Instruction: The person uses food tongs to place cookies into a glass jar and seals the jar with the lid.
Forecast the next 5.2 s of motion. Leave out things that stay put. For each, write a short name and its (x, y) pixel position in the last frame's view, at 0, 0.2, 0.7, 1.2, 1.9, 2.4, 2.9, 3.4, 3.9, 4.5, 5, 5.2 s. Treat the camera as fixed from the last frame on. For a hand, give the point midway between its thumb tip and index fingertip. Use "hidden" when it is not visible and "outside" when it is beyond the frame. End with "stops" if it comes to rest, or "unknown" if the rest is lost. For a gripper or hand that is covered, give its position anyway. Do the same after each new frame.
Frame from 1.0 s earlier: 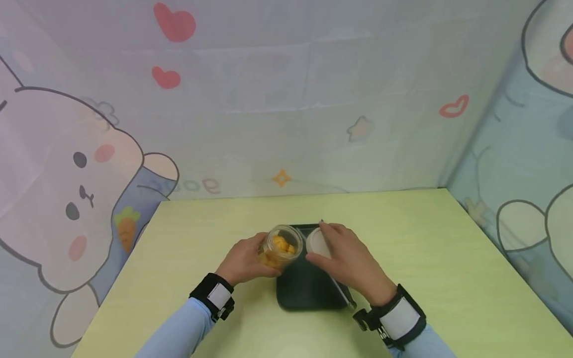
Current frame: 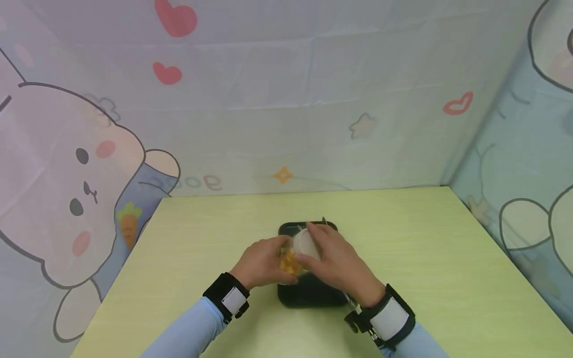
glass jar of cookies: (292, 258) (292, 257) (295, 257) (295, 257) (298, 260) (298, 259) (298, 260) (299, 261) stops
white jar lid: (306, 246) (307, 246) (312, 249) (314, 249) (316, 253) stops
right hand: (308, 233) (310, 232) (318, 231) (315, 241) (319, 242) (320, 240) (318, 245) stops

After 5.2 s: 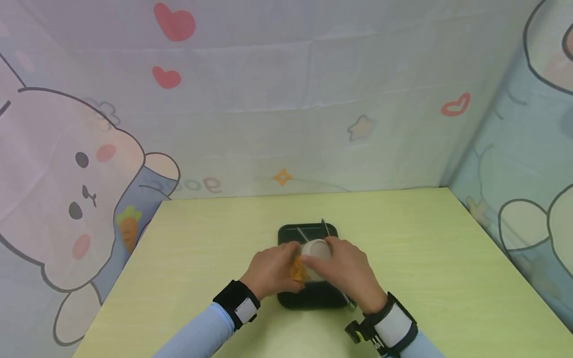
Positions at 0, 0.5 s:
glass jar of cookies: (301, 266) (297, 254)
white jar lid: (317, 258) (310, 246)
left hand: (308, 262) (304, 252)
right hand: (318, 247) (327, 237)

